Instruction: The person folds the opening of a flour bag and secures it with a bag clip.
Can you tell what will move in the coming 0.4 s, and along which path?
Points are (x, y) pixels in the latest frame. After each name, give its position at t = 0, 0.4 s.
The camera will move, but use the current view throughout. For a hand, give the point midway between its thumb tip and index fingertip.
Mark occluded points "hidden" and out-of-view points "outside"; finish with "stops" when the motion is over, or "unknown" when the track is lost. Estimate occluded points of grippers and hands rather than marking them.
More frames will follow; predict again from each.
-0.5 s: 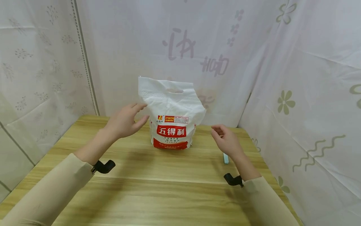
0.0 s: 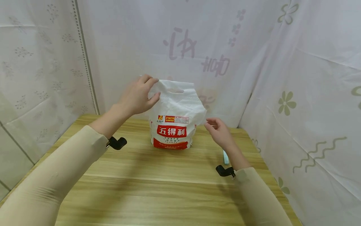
left hand: (164, 87) (169, 79)

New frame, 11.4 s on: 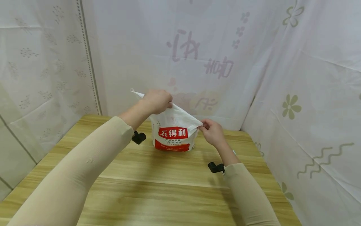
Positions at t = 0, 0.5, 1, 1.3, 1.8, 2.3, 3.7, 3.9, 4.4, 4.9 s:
left hand: (177, 106) (177, 106) (177, 106) (177, 107) (176, 111) (176, 111) (182, 116) (182, 114) (182, 110) (181, 111)
right hand: (205, 126) (204, 126) (201, 126) (201, 127) (197, 124) (195, 123) (195, 123) (195, 123) (194, 121) (197, 124)

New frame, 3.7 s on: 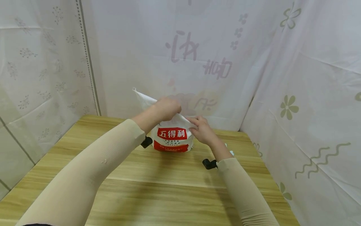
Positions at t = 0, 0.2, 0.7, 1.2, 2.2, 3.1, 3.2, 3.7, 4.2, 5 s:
left hand: (181, 116) (181, 115) (181, 110) (180, 112) (177, 109) (173, 110) (173, 110) (173, 112) (177, 114) (182, 114)

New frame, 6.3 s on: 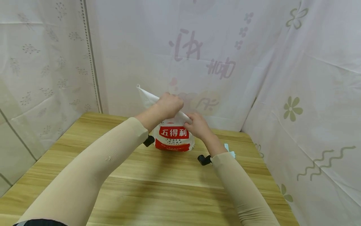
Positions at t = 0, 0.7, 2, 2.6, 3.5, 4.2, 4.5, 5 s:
right hand: (190, 122) (190, 121) (197, 126) (201, 129) (204, 129) (197, 125) (195, 124) (193, 122)

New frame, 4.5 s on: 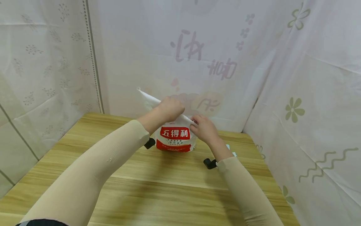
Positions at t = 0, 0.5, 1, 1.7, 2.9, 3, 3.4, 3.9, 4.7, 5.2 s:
right hand: (196, 124) (194, 123) (194, 123) (194, 123) (200, 127) (201, 127) (209, 127) (234, 141) (242, 158) (241, 157)

